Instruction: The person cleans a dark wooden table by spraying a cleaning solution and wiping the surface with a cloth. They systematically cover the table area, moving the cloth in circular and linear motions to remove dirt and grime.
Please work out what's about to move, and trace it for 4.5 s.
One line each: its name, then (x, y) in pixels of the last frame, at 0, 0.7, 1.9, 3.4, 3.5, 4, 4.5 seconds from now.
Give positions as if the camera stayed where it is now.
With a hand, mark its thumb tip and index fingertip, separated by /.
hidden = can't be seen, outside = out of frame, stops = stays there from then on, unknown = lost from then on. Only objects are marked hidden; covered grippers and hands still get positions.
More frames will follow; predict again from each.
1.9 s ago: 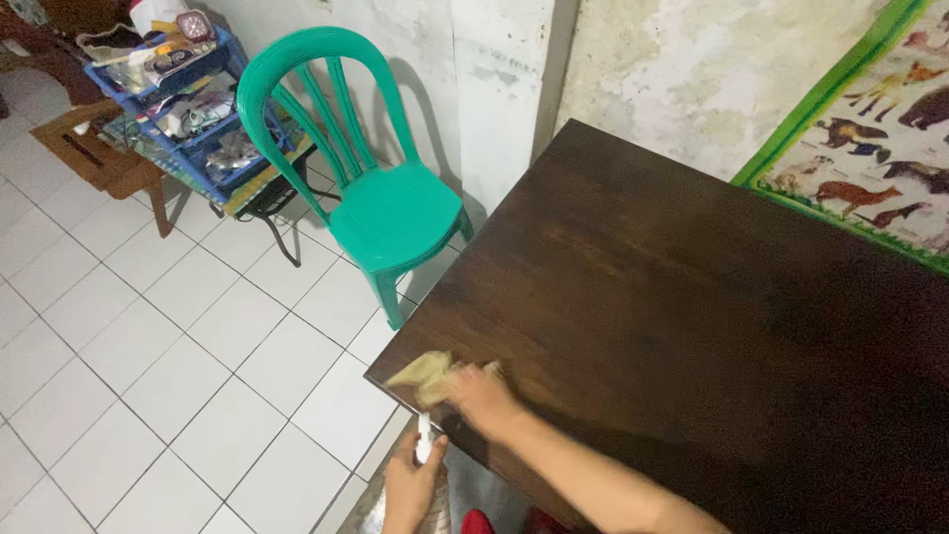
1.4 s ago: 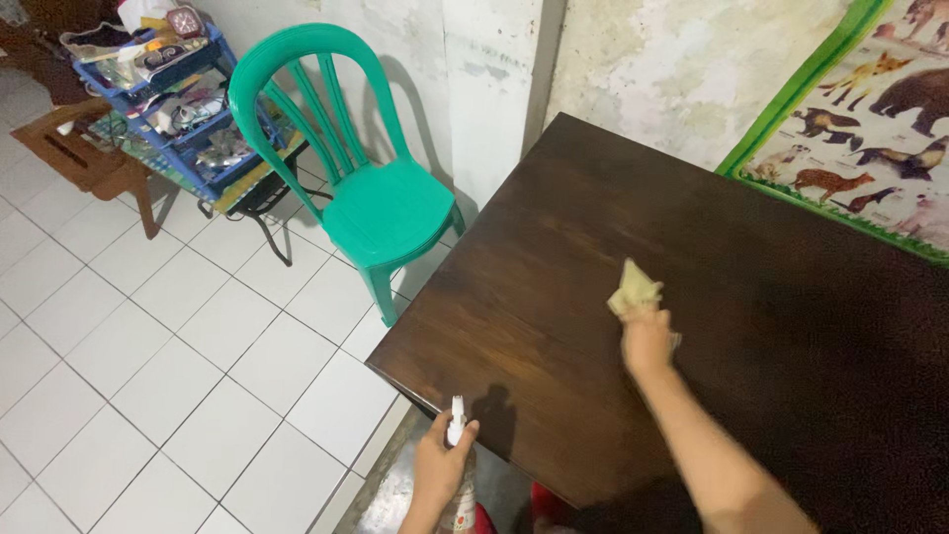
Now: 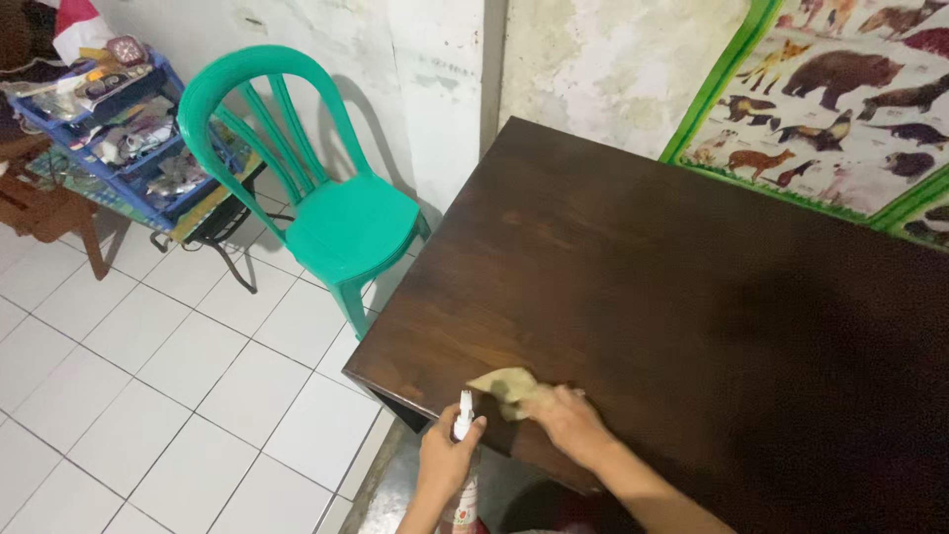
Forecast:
yellowish cleaning cloth: (509, 390) (640, 333) (577, 440) (661, 315) (595, 351) (708, 321) (597, 436)
clear spray bottle with white nozzle: (466, 469) (547, 475) (589, 500) (599, 503) stops
left hand: (480, 419)/(468, 408) (555, 430)/(537, 421) (597, 449)/(576, 437) (608, 457)/(585, 448) (608, 455)/(587, 447) stops
right hand: (538, 417)/(524, 408) (640, 362)/(640, 364) (620, 455)/(607, 437) (667, 337)/(668, 336) (608, 382)/(609, 378) (742, 344)/(738, 339) (637, 466)/(627, 444)

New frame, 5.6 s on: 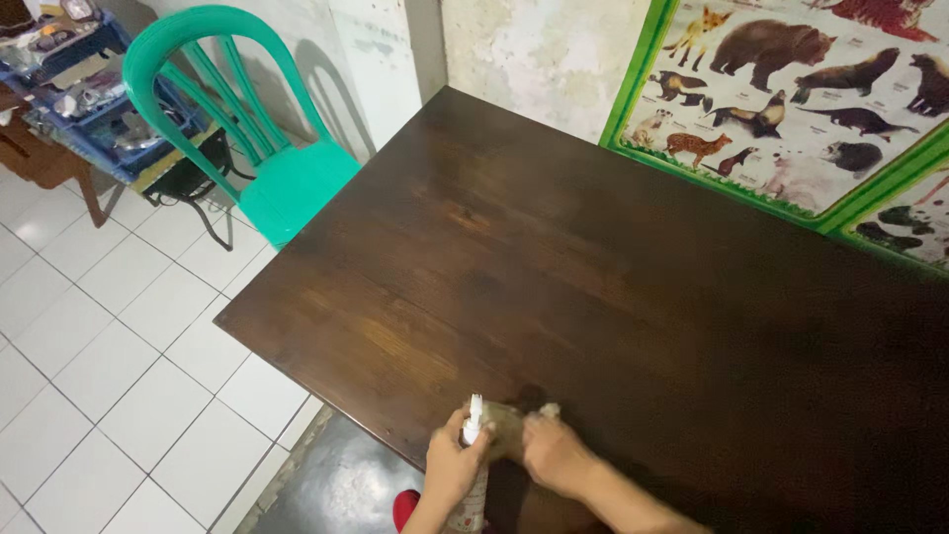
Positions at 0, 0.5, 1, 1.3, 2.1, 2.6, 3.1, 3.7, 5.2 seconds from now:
yellowish cleaning cloth: (503, 429) (648, 314) (557, 435) (738, 367) (745, 354) outside (746, 354) (550, 410) (503, 367)
clear spray bottle with white nozzle: (472, 472) (485, 491) outside outside outside outside outside outside outside
left hand: (489, 429)/(478, 414) (509, 445)/(494, 429) (530, 497)/(512, 474) (554, 523)/(534, 496) (594, 511)/(571, 490) (599, 503)/(574, 484) (603, 503)/(578, 482) (553, 501)/(530, 482) (469, 511)/(454, 490)
right hand: (528, 451)/(534, 456) (642, 346)/(650, 339) (596, 465)/(587, 448) (735, 388)/(725, 376) (757, 388)/(752, 368) outside (739, 376)/(741, 361) (582, 425)/(573, 404) (498, 398)/(502, 386)

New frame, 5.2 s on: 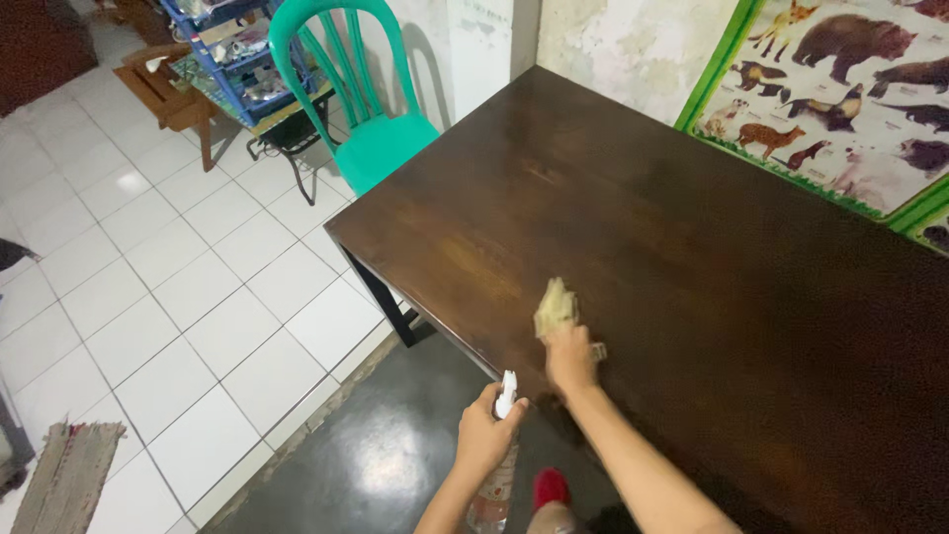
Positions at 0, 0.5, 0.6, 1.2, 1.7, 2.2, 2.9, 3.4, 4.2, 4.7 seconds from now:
yellowish cleaning cloth: (558, 311) (663, 292) (723, 286) (473, 308) (687, 243) (446, 273) (443, 254) (482, 189) (435, 172) (369, 261)
clear spray bottle with white nozzle: (498, 451) (495, 406) (496, 398) (491, 361) (488, 349) (440, 328) (402, 318) (368, 306) (365, 301) (371, 307)
left hand: (523, 402)/(509, 391) (520, 361)/(505, 352) (520, 351)/(504, 343) (506, 316)/(495, 313) (509, 308)/(498, 304) (459, 286)/(450, 283) (417, 284)/(408, 283) (380, 272)/(375, 276) (376, 269)/(372, 273) (383, 273)/(377, 276)
right hand: (550, 337)/(555, 329) (678, 314)/(685, 305) (711, 305)/(719, 294) (503, 336)/(498, 326) (671, 257)/(689, 254) (473, 306)/(466, 309) (443, 278)/(436, 269) (500, 205)/(500, 196) (450, 191)/(443, 184) (388, 293)/(379, 280)

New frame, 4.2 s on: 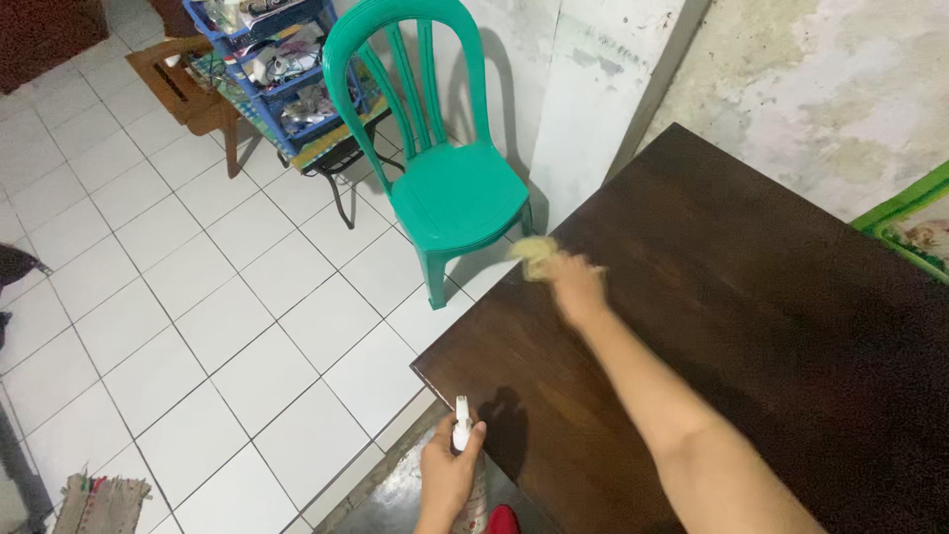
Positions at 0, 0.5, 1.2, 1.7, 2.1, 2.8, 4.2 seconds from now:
yellowish cleaning cloth: (537, 257) (456, 385) (635, 362) (615, 441) (720, 417) (877, 437) (748, 333)
clear spray bottle with white nozzle: (467, 472) (475, 481) (529, 518) (562, 526) outside outside (699, 465)
left hand: (480, 426)/(469, 419) (490, 434)/(475, 423) (556, 455)/(535, 438) (593, 462)/(569, 441) (635, 485)/(608, 462) (710, 501)/(677, 473) (732, 432)/(702, 404)
right hand: (556, 285)/(545, 273) (483, 434)/(470, 413) (639, 402)/(632, 395) (640, 476)/(636, 469) (720, 465)/(715, 457) (885, 482)/(883, 474) (734, 362)/(730, 353)

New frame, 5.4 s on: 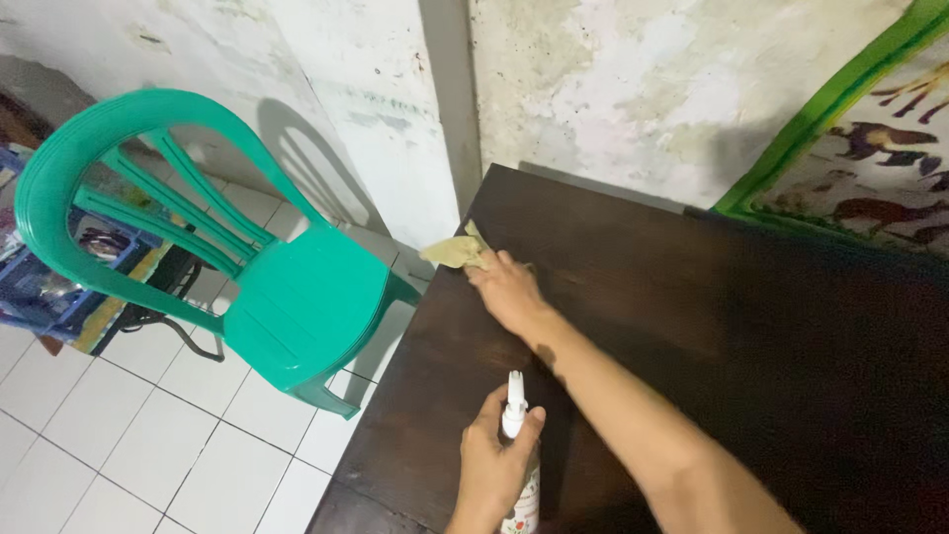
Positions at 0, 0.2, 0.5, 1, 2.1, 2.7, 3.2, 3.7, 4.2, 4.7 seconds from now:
yellowish cleaning cloth: (458, 251) (603, 207) (663, 200) (514, 172) (585, 376) (882, 347) outside (843, 442) outside outside
clear spray bottle with white nozzle: (519, 464) (511, 454) (507, 450) (479, 460) outside outside outside outside outside outside
left hand: (538, 410)/(522, 389) (530, 405)/(514, 382) (523, 413)/(503, 386) (497, 422)/(474, 395) (571, 520)/(545, 480) outside outside outside outside outside
right hand: (491, 278)/(484, 265) (607, 222)/(617, 206) (641, 195)/(655, 196) (515, 208)/(505, 198) (629, 431)/(608, 426) (886, 385)/(870, 364) outside (848, 482)/(842, 457) outside outside

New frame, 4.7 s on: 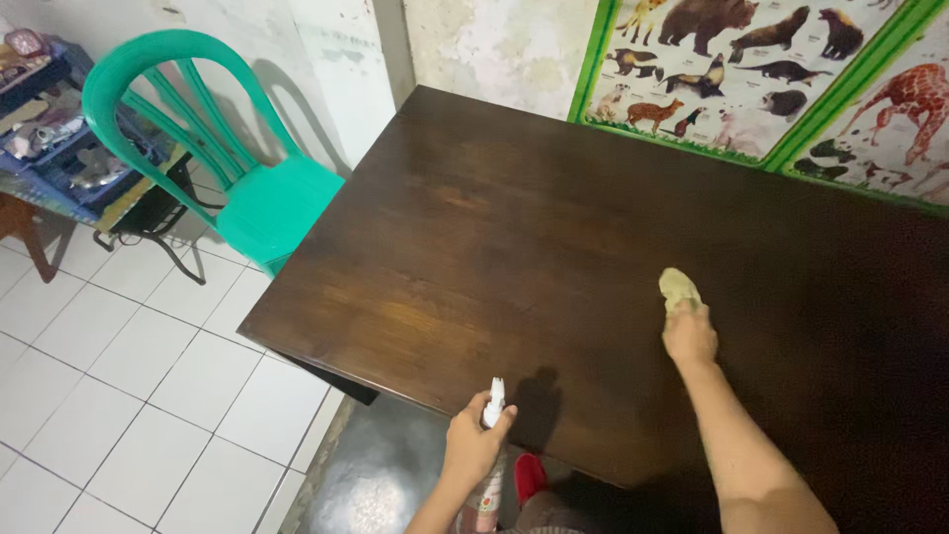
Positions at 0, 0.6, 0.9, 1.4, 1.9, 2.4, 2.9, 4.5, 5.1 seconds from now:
yellowish cleaning cloth: (679, 289) (625, 349) (740, 291) (579, 388) (757, 207) (552, 205) (716, 157) (558, 325) (661, 259)
clear spray bottle with white nozzle: (489, 457) (542, 455) (597, 446) (629, 419) (623, 373) (627, 319) (608, 305) (551, 431) (550, 445)
left hand: (511, 408)/(496, 396) (565, 406)/(546, 393) (613, 399)/(593, 390) (643, 382)/(621, 372) (635, 344)/(612, 339) (637, 293)/(617, 291) (622, 288)/(600, 282) (560, 379)/(536, 371) (557, 383)/(533, 375)
right hand: (667, 313)/(679, 306) (652, 368)/(652, 364) (734, 310)/(753, 294) (626, 412)/(615, 406) (755, 227)/(774, 215) (579, 211)/(575, 209) (714, 153)/(729, 147) (575, 327)/(571, 325) (661, 282)/(660, 263)

